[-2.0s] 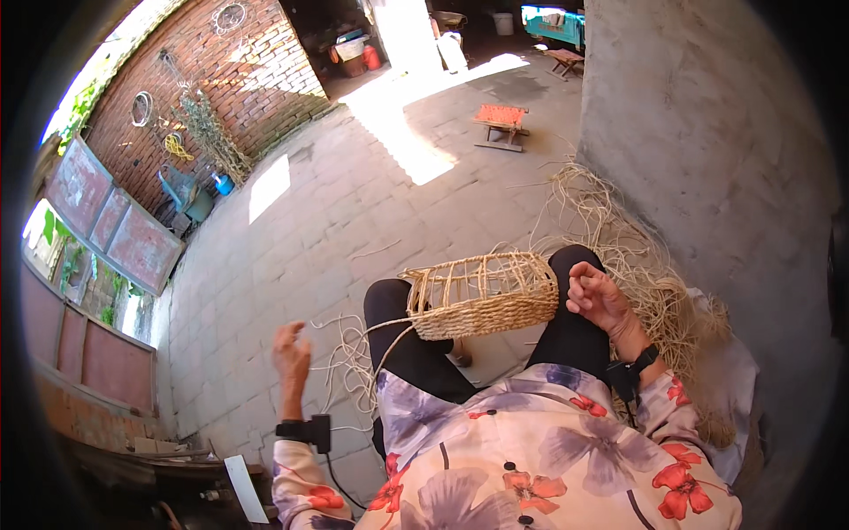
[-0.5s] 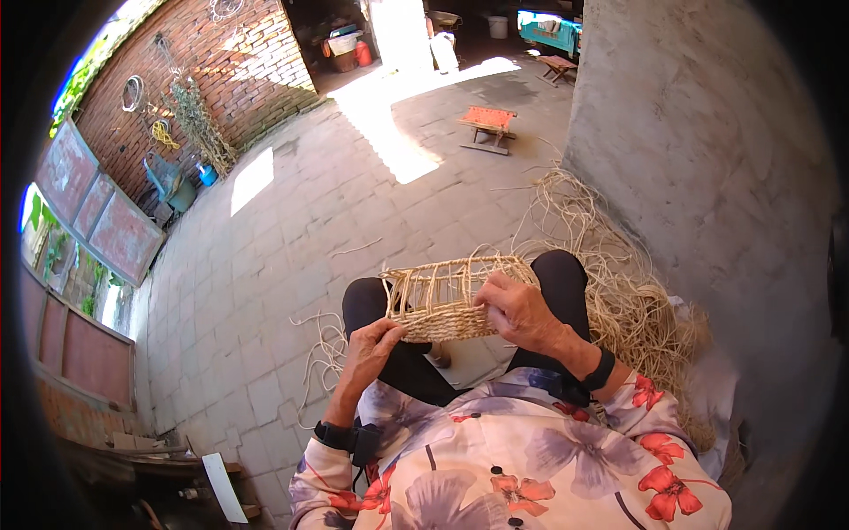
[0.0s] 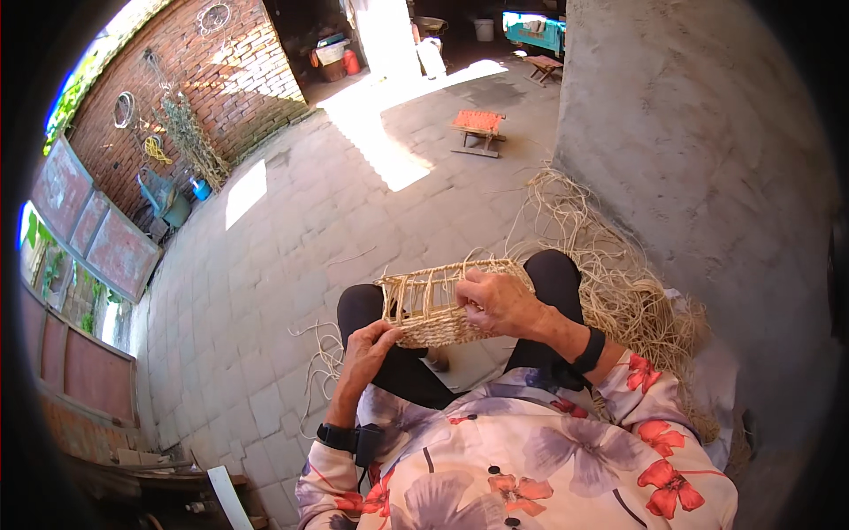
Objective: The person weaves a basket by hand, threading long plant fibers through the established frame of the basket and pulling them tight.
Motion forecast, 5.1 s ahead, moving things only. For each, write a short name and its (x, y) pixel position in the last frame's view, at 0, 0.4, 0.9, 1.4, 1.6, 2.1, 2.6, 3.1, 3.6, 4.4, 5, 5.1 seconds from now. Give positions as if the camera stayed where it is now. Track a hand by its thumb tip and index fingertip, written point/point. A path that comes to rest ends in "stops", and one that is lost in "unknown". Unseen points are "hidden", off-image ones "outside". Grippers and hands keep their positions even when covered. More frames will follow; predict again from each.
long plant fiber strand: (427, 317) (419, 280) (386, 279) (405, 358) (493, 246) (474, 314) (461, 325) (460, 326) (456, 331) (416, 366) stops
left hand: (397, 331)/(395, 336) (395, 325)/(394, 324) (425, 336)/(426, 322) (474, 379)/(488, 369) (454, 345)/(455, 322) (460, 352)/(464, 344) (452, 299)/(451, 291) (458, 295)/(460, 293) (455, 289)/(457, 287) (446, 310)/(460, 288) stops
right hand: (469, 305)/(469, 301) (446, 260)/(448, 258) (478, 250)/(483, 262) (468, 293)/(449, 290) (511, 268)/(493, 271) (504, 305)/(504, 305) (512, 307)/(510, 305) (505, 303)/(504, 303) (480, 295)/(479, 290) (485, 310)/(488, 307) (469, 313)/(471, 308) (470, 313)/(472, 309)

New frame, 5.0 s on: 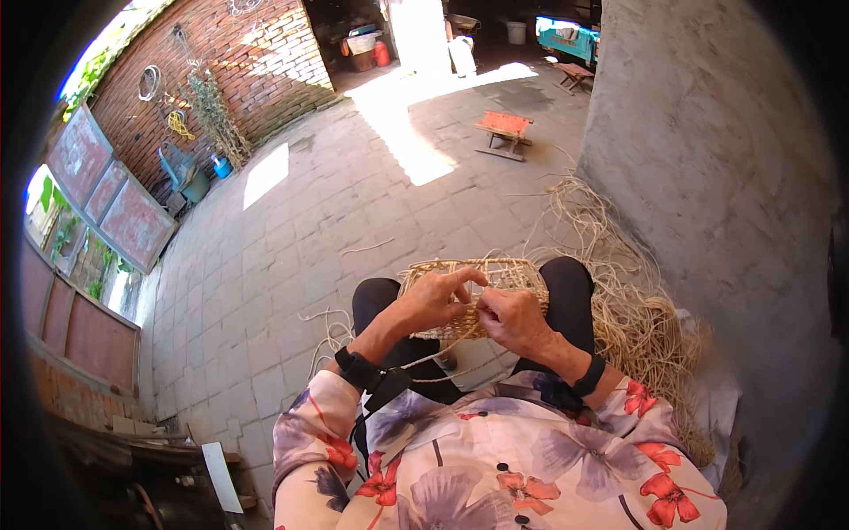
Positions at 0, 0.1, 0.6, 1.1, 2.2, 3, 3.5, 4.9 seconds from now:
long plant fiber strand: (427, 358) (429, 358) (440, 354) (420, 359) (447, 363) (450, 364) (447, 370) (457, 364)
left hand: (460, 304)/(480, 280) (460, 307)/(481, 283) (475, 298)/(492, 281) (462, 299)/(469, 299) (456, 306)/(456, 302) (449, 292)/(454, 275) (447, 294)/(465, 285) (485, 304)/(504, 300)
right hand: (483, 312)/(485, 308) (484, 312)/(486, 308) (495, 313)/(497, 307) (460, 298)/(468, 295) (502, 310)/(503, 306) (489, 306)/(491, 302) (474, 309)/(477, 306) (489, 324)/(490, 319)

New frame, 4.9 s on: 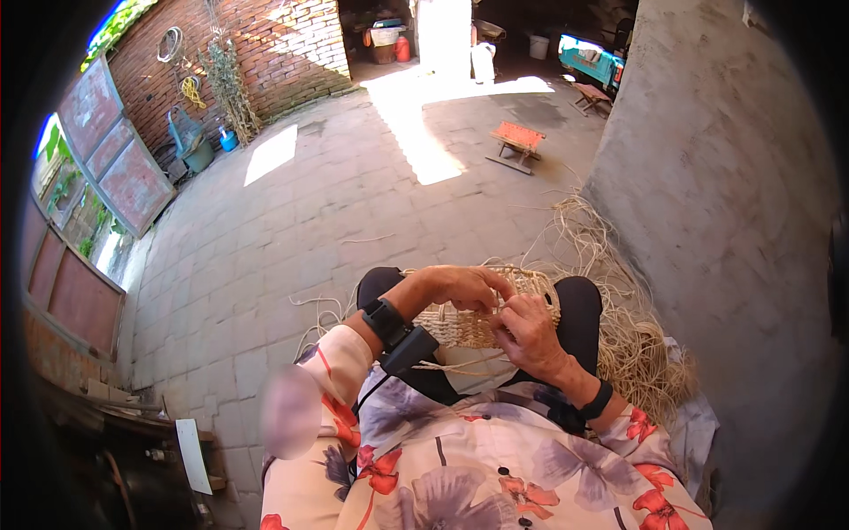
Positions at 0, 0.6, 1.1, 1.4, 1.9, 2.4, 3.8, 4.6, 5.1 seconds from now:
long plant fiber strand: (459, 366) (423, 364) (424, 361) (425, 364) (488, 365) (490, 368) (451, 363) (448, 362) (463, 361)
left hand: (493, 310)/(511, 308) (468, 299)/(477, 292) (439, 274)/(447, 270) (458, 304)/(470, 299) (466, 311)/(487, 297) (467, 314)/(485, 293) (472, 315)/(489, 287) (472, 314)/(491, 297) (488, 298)/(501, 292)
right hand: (496, 330)/(498, 325) (465, 299)/(469, 293) (474, 309)/(470, 303) (491, 292)/(478, 294) (527, 288)/(514, 286) (530, 301)/(526, 300) (492, 309)/(498, 304) (498, 315)/(503, 308) (482, 318)/(482, 313)

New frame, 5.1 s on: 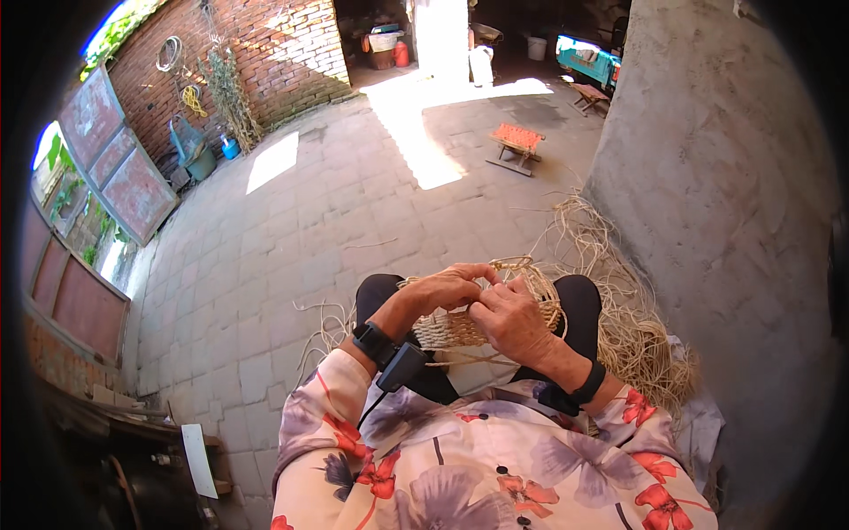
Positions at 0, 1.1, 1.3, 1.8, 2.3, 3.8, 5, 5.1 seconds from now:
long plant fiber strand: (464, 362) (567, 331) (568, 339) (573, 294) (563, 290) (564, 309) (397, 333) (402, 333)
left hand: (486, 298)/(499, 292) (452, 294)/(445, 321) (386, 286)/(385, 309) (308, 316)/(296, 312) (447, 320)/(441, 316) (406, 320)/(401, 329) (435, 280)/(435, 284) (440, 282)/(437, 290)
right hand: (481, 318)/(481, 312) (623, 271)/(619, 275) (623, 278)/(617, 281) (640, 300)/(622, 322) (561, 295)/(557, 297) (601, 284)/(592, 293) (539, 291)/(535, 283) (540, 291)/(536, 284)

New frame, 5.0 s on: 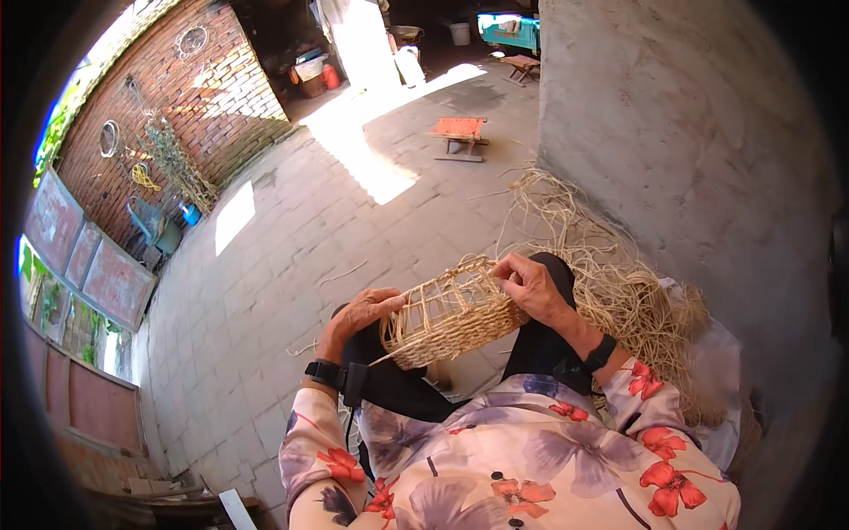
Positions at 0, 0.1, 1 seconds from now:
long plant fiber strand: (382, 359) (387, 358) (456, 328)
left hand: (402, 300)/(404, 303) (406, 301)/(408, 309) (451, 270)/(451, 262)
right hand: (506, 283)/(500, 276) (507, 283)/(501, 277) (475, 337)/(475, 327)

